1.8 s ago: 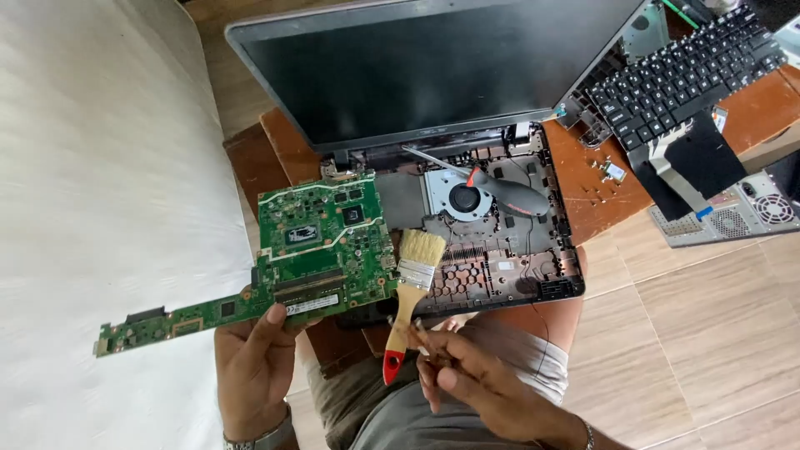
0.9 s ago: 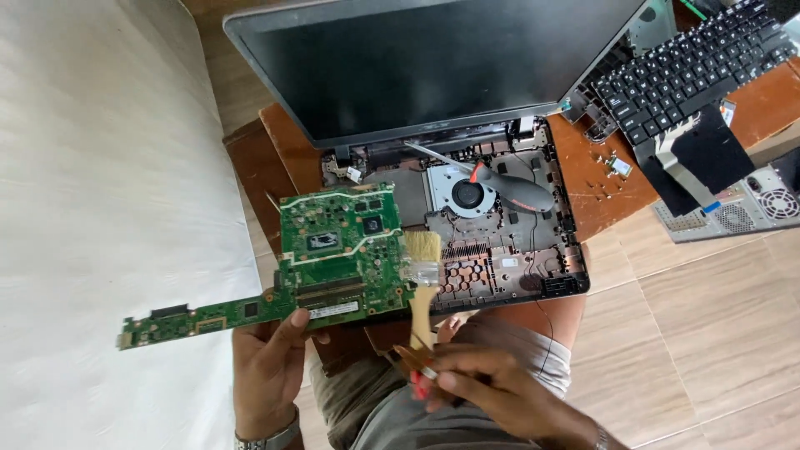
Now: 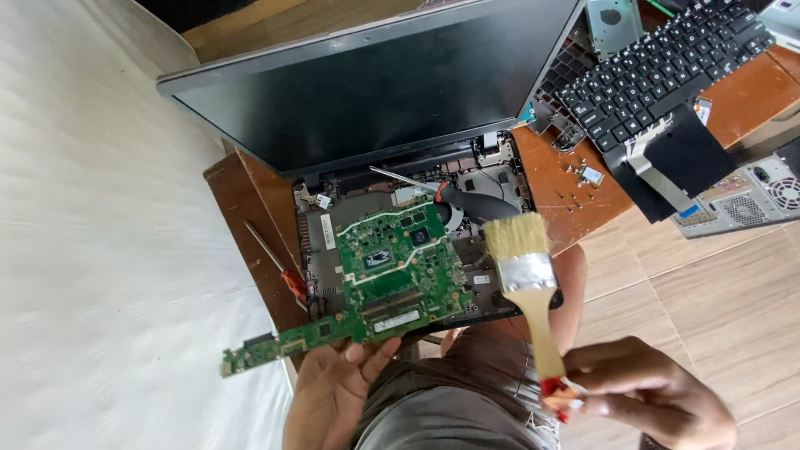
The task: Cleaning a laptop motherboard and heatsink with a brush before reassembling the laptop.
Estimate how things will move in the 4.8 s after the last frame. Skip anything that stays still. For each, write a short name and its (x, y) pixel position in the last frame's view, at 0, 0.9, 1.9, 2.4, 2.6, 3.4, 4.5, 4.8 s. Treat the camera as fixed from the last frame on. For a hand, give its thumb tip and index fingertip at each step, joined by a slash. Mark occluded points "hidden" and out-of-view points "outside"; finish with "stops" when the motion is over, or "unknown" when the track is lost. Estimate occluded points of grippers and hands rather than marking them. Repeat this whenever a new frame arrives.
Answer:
green laptop motherboard: (381, 283) (349, 298) stops
paintbrush with red-tipped handle: (534, 306) (443, 271) (440, 272) (526, 307) (529, 297) (461, 431) (489, 409) (490, 428)
copper heatsink: (561, 399) (428, 332) (422, 368) (359, 347) (346, 365) (378, 350) (384, 353) (392, 354)
left hand: (354, 348)/(337, 377) (371, 345)/(399, 358) (449, 414)/(402, 298) (374, 338)/(379, 275) (276, 436)/(381, 275) outside/(385, 287) outside/(390, 289) outside/(401, 292)
right hand: (589, 403)/(570, 382) (437, 349)/(411, 336) (441, 345)/(408, 342) (575, 339)/(597, 307) (561, 308)/(587, 289) outside/(438, 411) (472, 424)/(448, 394) (471, 449)/(464, 420)

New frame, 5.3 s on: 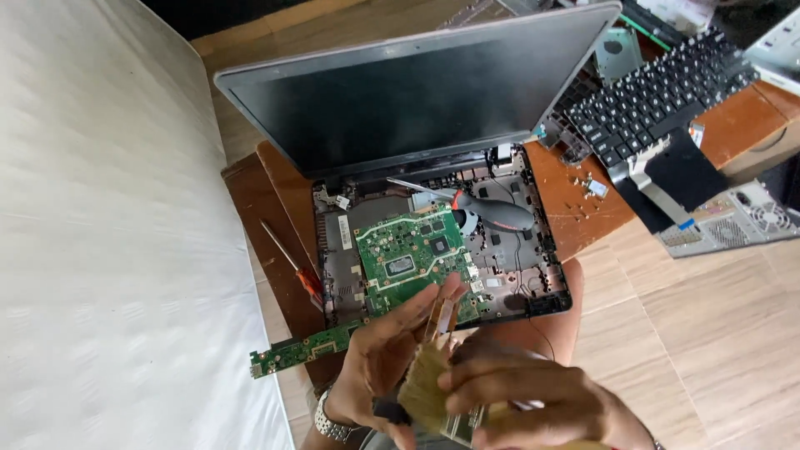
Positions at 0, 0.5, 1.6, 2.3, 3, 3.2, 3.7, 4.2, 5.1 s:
paintbrush with red-tipped handle: (488, 423) (508, 419) (519, 401) (519, 414) (519, 404) (544, 358) (544, 359) (547, 349) (522, 339)
copper heatsink: (432, 337) (436, 332) (411, 352) (424, 332) (407, 341) (414, 346) (418, 352) (420, 352) (464, 351)
left hand: (404, 439)/(434, 283) (402, 438)/(433, 286) (373, 437)/(428, 288) (405, 420)/(425, 272) (374, 420)/(419, 281) (381, 425)/(424, 283) (387, 447)/(429, 288) (384, 426)/(425, 296) (497, 411)/(460, 276)
right hand: outside/(475, 442) outside/(476, 438) (485, 399)/(464, 360) (495, 444)/(474, 424) (480, 398)/(478, 381) (511, 352)/(495, 334) (522, 354)/(503, 337) (528, 346)/(505, 329) (477, 339)/(472, 327)

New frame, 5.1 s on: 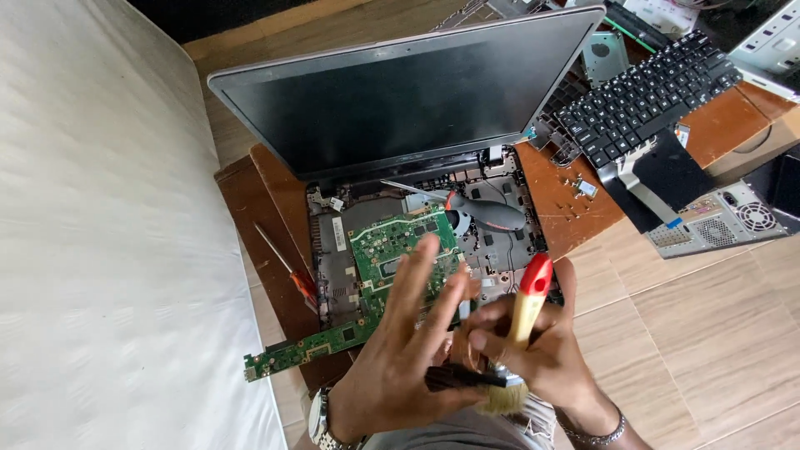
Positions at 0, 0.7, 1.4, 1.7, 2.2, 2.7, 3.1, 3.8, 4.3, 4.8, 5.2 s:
paintbrush with red-tipped handle: (518, 337) (498, 350) (573, 358) (539, 350) (517, 408) (529, 403) (540, 334) (520, 392) (535, 371) (530, 379) (482, 352)
copper heatsink: (460, 350) (451, 335) (432, 355) (414, 348) (420, 342) (424, 339) (417, 371) (405, 339) (386, 299) (370, 302) (386, 318)
left hand: (493, 408)/(455, 275) (432, 424)/(435, 262) (426, 416)/(437, 278) (403, 413)/(418, 277) (390, 438)/(410, 296) (392, 445)/(429, 301) (390, 444)/(408, 317) (388, 420)/(402, 290) (413, 374)/(348, 245) (401, 380)/(317, 250) (417, 409)/(332, 257)
right hand: (473, 339)/(468, 327) (468, 335)/(468, 334) (568, 380)/(560, 339) (491, 381)/(503, 328) (475, 447)/(476, 384) (485, 438)/(485, 417) (498, 347)/(502, 309) (503, 437)/(496, 386) (485, 373)/(496, 308) (494, 388)/(480, 359) (451, 352)/(431, 344)

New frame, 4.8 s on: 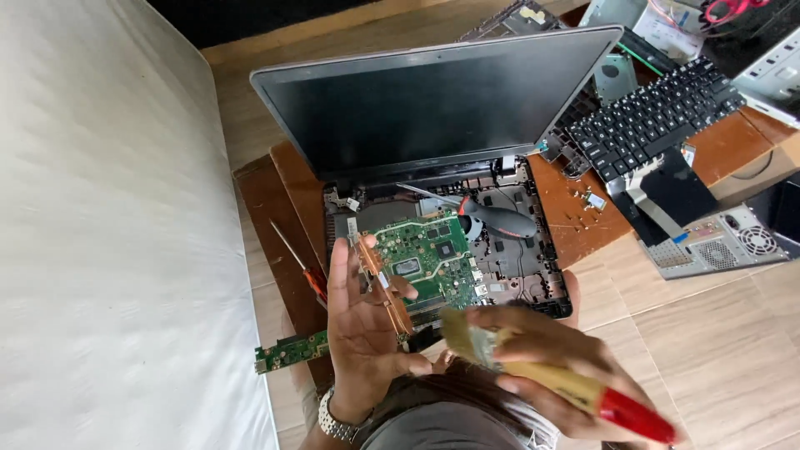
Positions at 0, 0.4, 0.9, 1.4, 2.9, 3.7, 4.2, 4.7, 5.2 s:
paintbrush with red-tipped handle: (544, 375) (495, 349) (528, 332) (575, 322) (568, 370) (566, 392) (566, 354) (556, 349) (550, 358)
copper heatsink: (390, 294) (406, 309) (425, 319) (410, 344) (422, 346) (432, 351) (453, 325) (447, 330) (438, 331)
left hand: (419, 369)/(340, 243) (434, 398)/(355, 250) (437, 361)/(418, 316) (457, 345)/(433, 319) (454, 355)/(429, 310) (465, 349)/(452, 314) (456, 359)/(448, 305) (445, 349)/(448, 361) (439, 347)/(444, 290)
right hand: (507, 385)/(496, 353) (466, 347)/(445, 340) (492, 344)/(485, 346) (542, 321)/(526, 291) (513, 355)/(531, 338) (512, 415)/(513, 372) (514, 342)/(529, 320) (496, 333)/(514, 312) (527, 369)/(591, 348)

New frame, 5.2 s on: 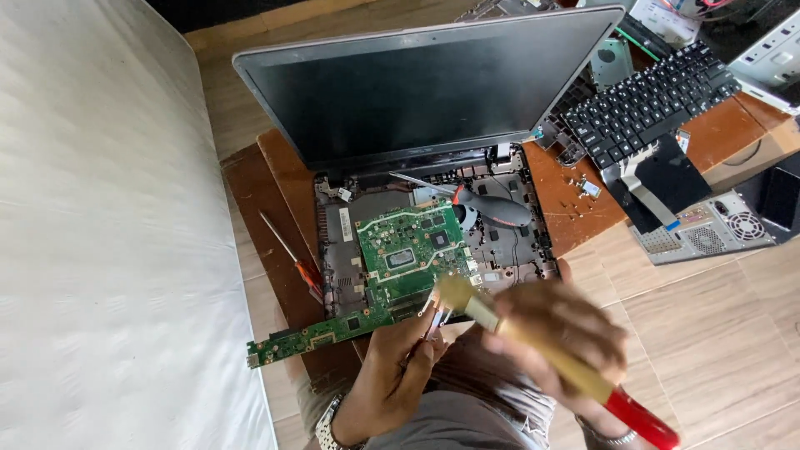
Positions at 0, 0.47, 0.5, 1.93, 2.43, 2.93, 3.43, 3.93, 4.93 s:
paintbrush with red-tipped handle: (546, 352) (538, 324) (536, 326) (511, 318) (508, 342) (494, 368) (496, 364) (510, 313) (500, 351)
copper heatsink: (432, 325) (440, 329) (440, 331) (410, 294) (409, 299) (441, 274) (442, 268) (474, 301) (470, 330)
left hand: (434, 342)/(438, 284) (427, 350)/(432, 328) (425, 353)/(434, 309) (393, 322)/(415, 324) (393, 327)/(405, 343) (391, 329)/(409, 338) (394, 326)/(418, 332) (443, 342)/(454, 310) (399, 405)/(445, 275)
right hand: (523, 362)/(588, 342) (505, 302)/(486, 295) (497, 306)/(477, 305) (463, 320)/(475, 289) (460, 346)/(468, 315) (458, 361)/(460, 330) (468, 348)/(470, 327) (482, 309)/(494, 318) (481, 344)/(478, 293)

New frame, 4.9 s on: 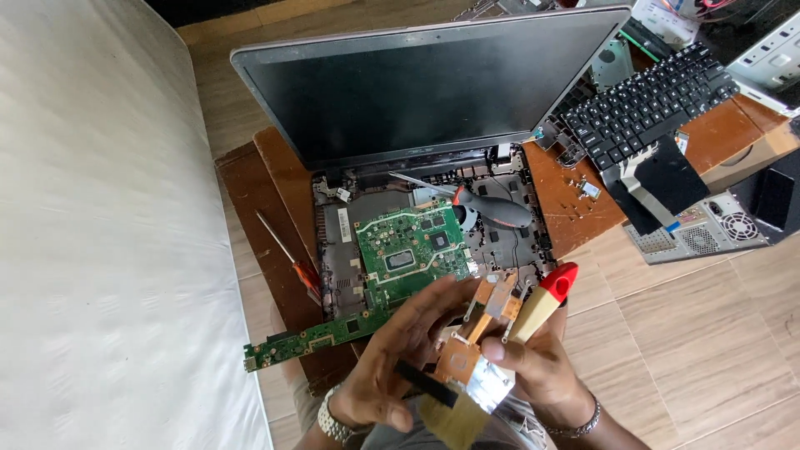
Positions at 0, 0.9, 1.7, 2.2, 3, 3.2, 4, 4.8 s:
paintbrush with red-tipped handle: (504, 352) (491, 363) (511, 371) (551, 330) (477, 395) (535, 346) (522, 361) (521, 369)
copper heatsink: (475, 333) (409, 333) (425, 332) (431, 304) (446, 282) (435, 298) (433, 300) (444, 308)
left hand: (407, 412)/(450, 276) (355, 410)/(422, 267) (408, 382)/(421, 284) (413, 335)/(417, 284) (409, 336)/(425, 305) (411, 335)/(425, 300) (403, 340)/(413, 301) (421, 346)/(434, 313)
right hand: (485, 346)/(481, 293) (466, 378)/(448, 363) (458, 362)/(473, 338) (501, 325)/(499, 308) (476, 372)/(493, 345) (502, 308)/(523, 281) (473, 353)/(493, 324) (476, 351)/(520, 325)

